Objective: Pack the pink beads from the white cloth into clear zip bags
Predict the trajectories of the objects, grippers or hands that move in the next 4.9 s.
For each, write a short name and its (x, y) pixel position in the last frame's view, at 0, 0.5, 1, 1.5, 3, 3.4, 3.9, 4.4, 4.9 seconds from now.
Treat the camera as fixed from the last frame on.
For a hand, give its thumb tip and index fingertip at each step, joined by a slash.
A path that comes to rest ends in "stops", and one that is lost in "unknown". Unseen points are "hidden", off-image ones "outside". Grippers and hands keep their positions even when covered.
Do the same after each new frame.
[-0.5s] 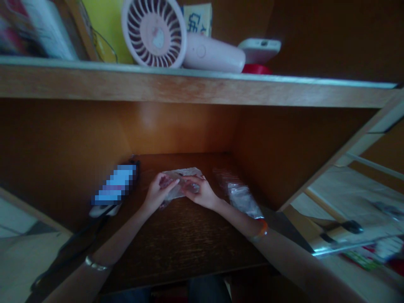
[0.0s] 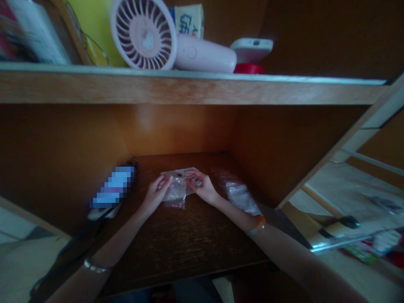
clear zip bag: (176, 192) (176, 194) (179, 194) (178, 194) (179, 197) (178, 197) (179, 199) (179, 198) (216, 218)
left hand: (174, 178)/(172, 181) (174, 181)/(172, 187) (177, 181)/(174, 185) (175, 181)/(172, 182) (179, 187)/(180, 187) (179, 187)/(180, 187) (180, 186)/(181, 188) (177, 185)/(180, 186) (209, 200)/(210, 200)
right hand: (186, 181)/(183, 174) (186, 183)/(183, 173) (186, 182)/(183, 174) (187, 181)/(184, 173) (182, 187)/(181, 189) (183, 187)/(180, 189) (184, 188)/(181, 190) (183, 186)/(180, 189) (212, 198)/(211, 201)

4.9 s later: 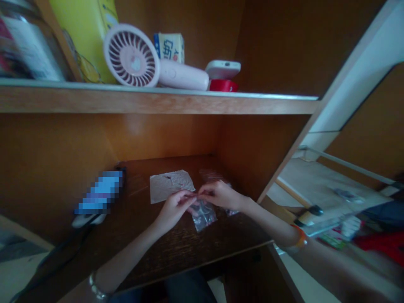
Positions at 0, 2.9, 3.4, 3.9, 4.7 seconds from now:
clear zip bag: (203, 214) (232, 202) stops
clear zip bag: hidden (138, 183) (138, 183) (136, 183) (155, 183)
left hand: (196, 198)/(197, 198) (159, 184)/(160, 183) (153, 188)/(154, 183) (150, 189)/(151, 183) (147, 176)/(146, 173)

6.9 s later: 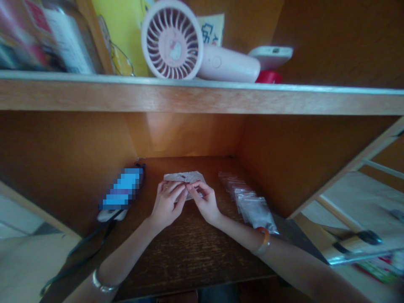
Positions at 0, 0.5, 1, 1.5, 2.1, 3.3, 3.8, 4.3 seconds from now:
clear zip bag: (189, 189) (188, 190) (189, 190) (188, 184) (184, 180) (185, 189) stops
left hand: (185, 192)/(190, 188) (184, 192)/(188, 188) (183, 193)/(188, 193) (182, 192)/(186, 194) (183, 192)/(183, 195) (184, 196)/(190, 180) (187, 197)/(188, 178) (186, 193)/(180, 181)
right hand: (189, 187)/(188, 190) (189, 189)/(187, 194) (190, 190)/(189, 197) (189, 193)/(188, 199) (191, 191)/(190, 196) (188, 193)/(183, 185) (190, 191)/(185, 183) (194, 188)/(190, 180)

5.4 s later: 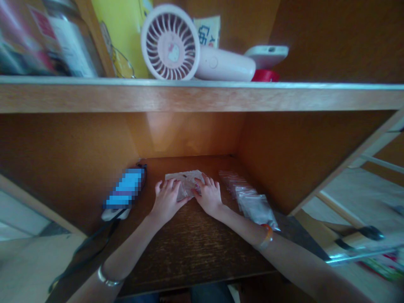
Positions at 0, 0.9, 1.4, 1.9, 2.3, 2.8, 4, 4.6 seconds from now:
right hand: (195, 189)/(195, 180) (191, 187)/(189, 185) (198, 187)/(199, 176) (195, 188)/(198, 174) (192, 191)/(192, 191) (194, 185)/(191, 178) (188, 192)/(185, 189) (189, 183)/(187, 181)

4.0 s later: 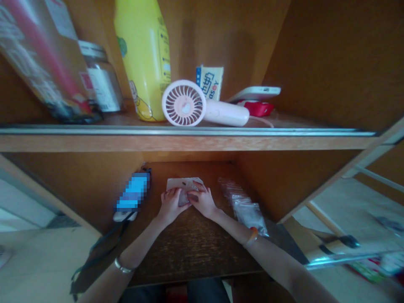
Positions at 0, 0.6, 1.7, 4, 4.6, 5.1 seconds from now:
clear zip bag: (185, 198) (186, 195) (187, 195) (176, 190) stops
small dark bead piece: (184, 183) (184, 183) hidden hidden (179, 197) hidden
left hand: (189, 202)/(184, 192) (189, 200)/(184, 187) (192, 201)/(186, 186) (180, 187)/(172, 179) stops
right hand: (190, 197)/(187, 194) (191, 190)/(189, 188) (195, 190)/(193, 187) (187, 172)/(187, 170) (181, 186)/(182, 185) unknown

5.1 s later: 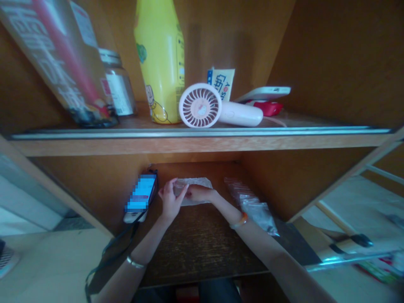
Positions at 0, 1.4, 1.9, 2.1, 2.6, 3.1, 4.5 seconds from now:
clear zip bag: (181, 192) (185, 191) (190, 192) (190, 193) (192, 195) (191, 195) (262, 215)
pink beads: hidden (191, 186) (193, 202) (193, 201) (194, 202) (193, 202) (272, 230)
left hand: (185, 186)/(178, 179) (192, 192)/(183, 182) (185, 186)/(183, 187) (186, 186)/(184, 187) (188, 188)/(187, 189) (188, 188)/(188, 191) (167, 170)/(163, 171)

